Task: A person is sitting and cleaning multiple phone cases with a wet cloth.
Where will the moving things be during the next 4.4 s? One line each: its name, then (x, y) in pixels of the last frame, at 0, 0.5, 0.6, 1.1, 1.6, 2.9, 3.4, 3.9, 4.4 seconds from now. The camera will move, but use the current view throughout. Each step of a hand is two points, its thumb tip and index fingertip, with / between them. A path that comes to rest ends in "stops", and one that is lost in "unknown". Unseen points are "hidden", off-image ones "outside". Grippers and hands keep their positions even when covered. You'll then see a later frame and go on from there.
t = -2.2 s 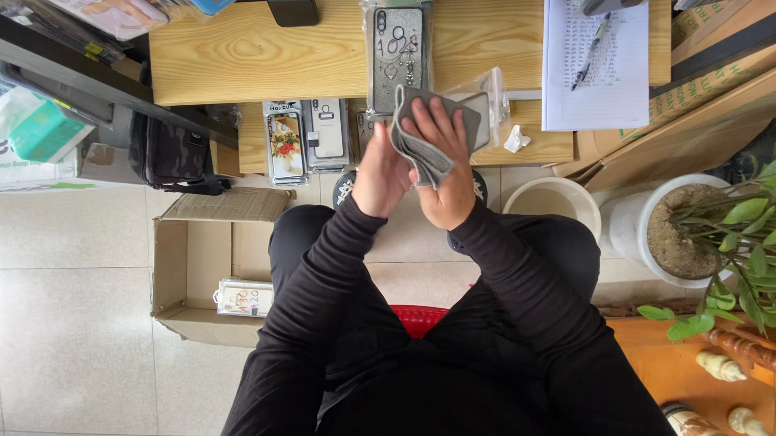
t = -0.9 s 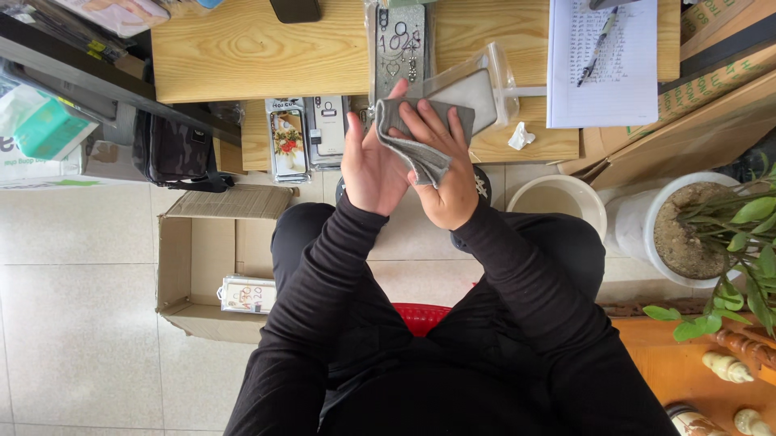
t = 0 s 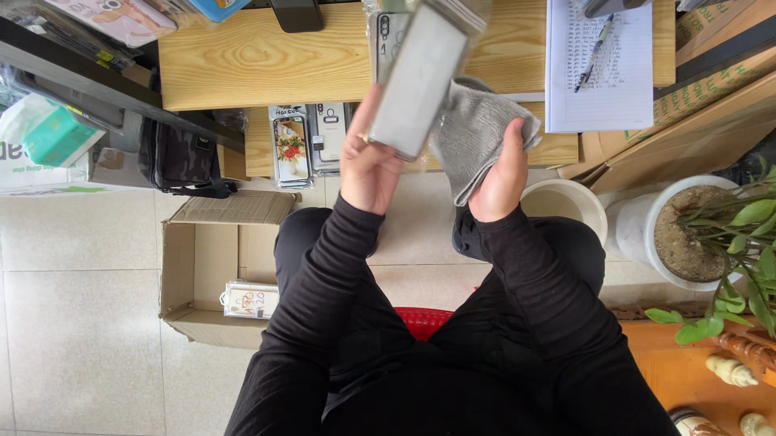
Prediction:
gray cleaning cloth: (475, 133) (482, 135) (497, 132) (395, 186) (435, 152) (423, 153) (427, 162) (487, 129) (418, 153)
bagged rose-gold glitter phone case: (417, 80) (403, 125) (389, 118) (395, 110) (451, 129) hidden hidden (436, 180) (415, 206)
left hand: (392, 154)/(372, 93) (391, 157)/(390, 118) (381, 151)/(378, 106) (339, 117)/(394, 89) (399, 145)/(445, 129) (434, 180)/(440, 152) (440, 182)/(448, 183) (441, 180)/(456, 132) (435, 167)/(425, 115)
right hand: (512, 120)/(494, 99) (519, 141)/(510, 121) (506, 159)/(503, 125) (381, 230)/(366, 186) (416, 189)/(412, 137) (400, 216)/(381, 172) (397, 210)/(381, 168) (493, 129)/(484, 126) (415, 213)/(388, 154)

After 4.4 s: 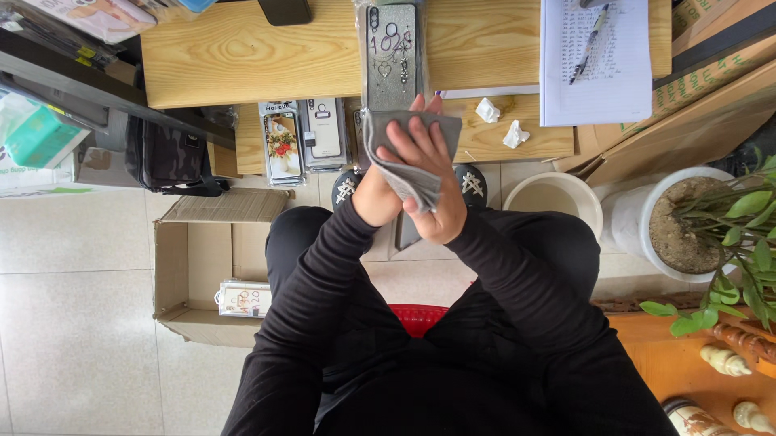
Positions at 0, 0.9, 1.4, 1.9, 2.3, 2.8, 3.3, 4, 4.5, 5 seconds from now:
gray cleaning cloth: (410, 154) (461, 126) (423, 153) (473, 124) (492, 73) (480, 61) (476, 64) (476, 64) (476, 64) (481, 69)
bagged rose-gold glitter phone case: (409, 206) (407, 186) (407, 203) (372, 170) (362, 164) (369, 166) (371, 146) (375, 100) (382, 52) (385, 51)
left hand: (429, 165)/(417, 112) (401, 173)/(389, 87) (403, 169)/(399, 98) (359, 149)/(324, 75) (345, 140)/(312, 81) (356, 146)/(330, 84) (334, 103)/(321, 88) (311, 101)/(323, 91) (374, 119)/(369, 93) (379, 123)/(370, 99)
right hand: (408, 215)/(380, 153) (481, 134)/(478, 111) (427, 171)/(408, 135) (516, 106)/(472, 96) (503, 66)/(502, 60) (490, 66)/(505, 72) (426, 116)/(421, 120) (414, 131)/(415, 107) (410, 94)/(416, 71) (495, 81)/(498, 87)

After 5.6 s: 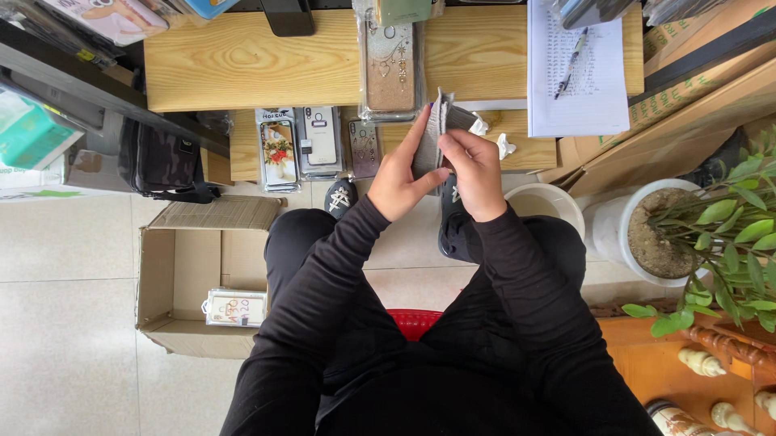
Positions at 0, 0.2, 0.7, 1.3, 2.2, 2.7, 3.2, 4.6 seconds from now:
gray cleaning cloth: (439, 131) (438, 127) (429, 152) (427, 127) (426, 114) (420, 128) (428, 119) (425, 168)
left hand: (447, 178)/(427, 112) (445, 178)/(424, 108) (426, 156)/(428, 142) (369, 121)/(359, 112) (340, 110)/(325, 105) (331, 108)/(310, 107) (337, 113)/(323, 109) (408, 177)/(407, 156)
right hand: (445, 144)/(438, 144) (440, 141)/(429, 148) (439, 157)/(443, 156) (508, 114)/(524, 106) (514, 112)/(525, 103) (520, 111)/(532, 104) (528, 107)/(540, 99) (510, 107)/(467, 145)

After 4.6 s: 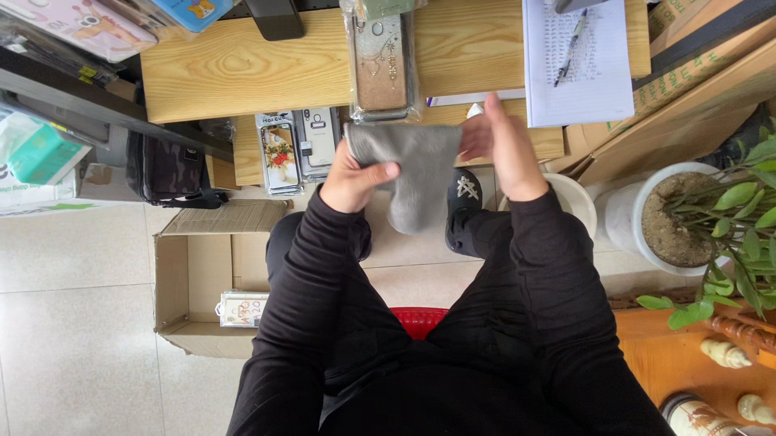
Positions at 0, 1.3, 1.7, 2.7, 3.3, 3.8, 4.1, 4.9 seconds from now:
gray cleaning cloth: (412, 167) (398, 128) (404, 127) (403, 144) (445, 120) (485, 111) (484, 112) (490, 98)
bagged purple glitter phone case: (340, 165) (340, 165) (340, 165) (340, 165) (340, 165) (340, 165) (336, 151) (413, 117)
left hand: (399, 176)/(397, 154) (358, 103)/(355, 113) (367, 115)/(352, 112) (369, 127)/(364, 129) (357, 122)/(364, 129) (354, 163)/(342, 186) (336, 178)/(352, 174) (432, 155)/(424, 133)
right hand: (497, 99)/(457, 140) (449, 122)/(447, 125) (441, 120)/(450, 120) (442, 138)/(450, 140) (483, 90)/(455, 87) (542, 87)/(513, 80) (537, 88)/(516, 83) (520, 74)/(506, 86)

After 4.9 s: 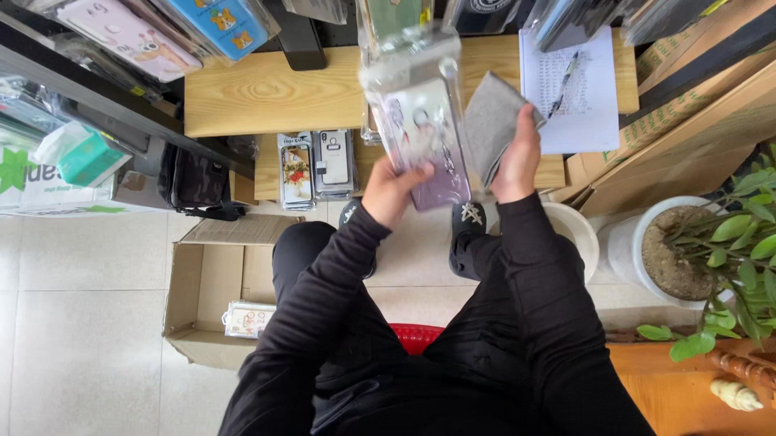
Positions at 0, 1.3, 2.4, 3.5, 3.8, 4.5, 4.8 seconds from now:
gray cleaning cloth: (495, 124) (409, 192) (389, 183) (463, 150) (449, 162) (458, 159) (489, 132)
bagged purple glitter phone case: (426, 143) (340, 115) (374, 115) (420, 108) (421, 103) (421, 104) (420, 110)
left hand: (438, 175)/(431, 154) (323, 114)/(320, 78) (332, 121)/(330, 78) (404, 149)/(401, 136) (401, 141)/(395, 125) (400, 148)/(396, 134) (383, 140)/(377, 113)
right hand: (524, 102)/(511, 112) (421, 196)/(386, 173) (379, 229)/(357, 193) (476, 149)/(459, 122) (458, 167)/(458, 145) (478, 164)/(463, 143) (520, 140)/(515, 124)

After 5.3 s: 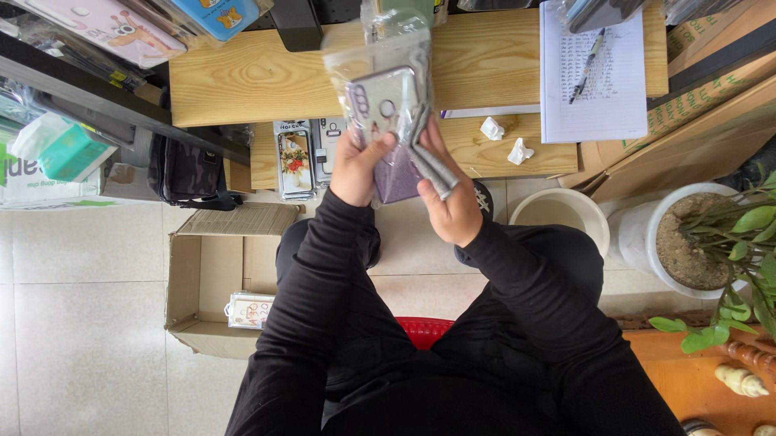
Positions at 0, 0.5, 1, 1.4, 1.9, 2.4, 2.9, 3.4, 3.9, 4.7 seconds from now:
gray cleaning cloth: (428, 155) (484, 117) (419, 164) (403, 180) (435, 148) (486, 125) (416, 170) (466, 122) (432, 173) (454, 132)
bagged purple glitter phone case: (390, 133) (429, 167) (387, 131) (363, 118) (410, 141) (425, 151) (422, 130) (439, 186) (407, 135) (435, 184)
left hand: (399, 137)/(394, 119) (433, 175)/(430, 164) (367, 140)/(381, 111) (349, 138)/(363, 91) (390, 152)/(411, 119) (398, 160)/(415, 146) (376, 138)/(414, 130) (442, 211)/(458, 141) (397, 163)/(377, 89) (435, 186)/(445, 132)
right hand: (427, 185)/(422, 138) (489, 139)/(485, 92) (415, 203)/(409, 155) (395, 225)/(390, 171) (421, 184)/(428, 121) (499, 149)/(473, 97) (391, 219)/(382, 165) (463, 155)/(464, 103) (437, 215)/(421, 159) (450, 166)/(448, 112)

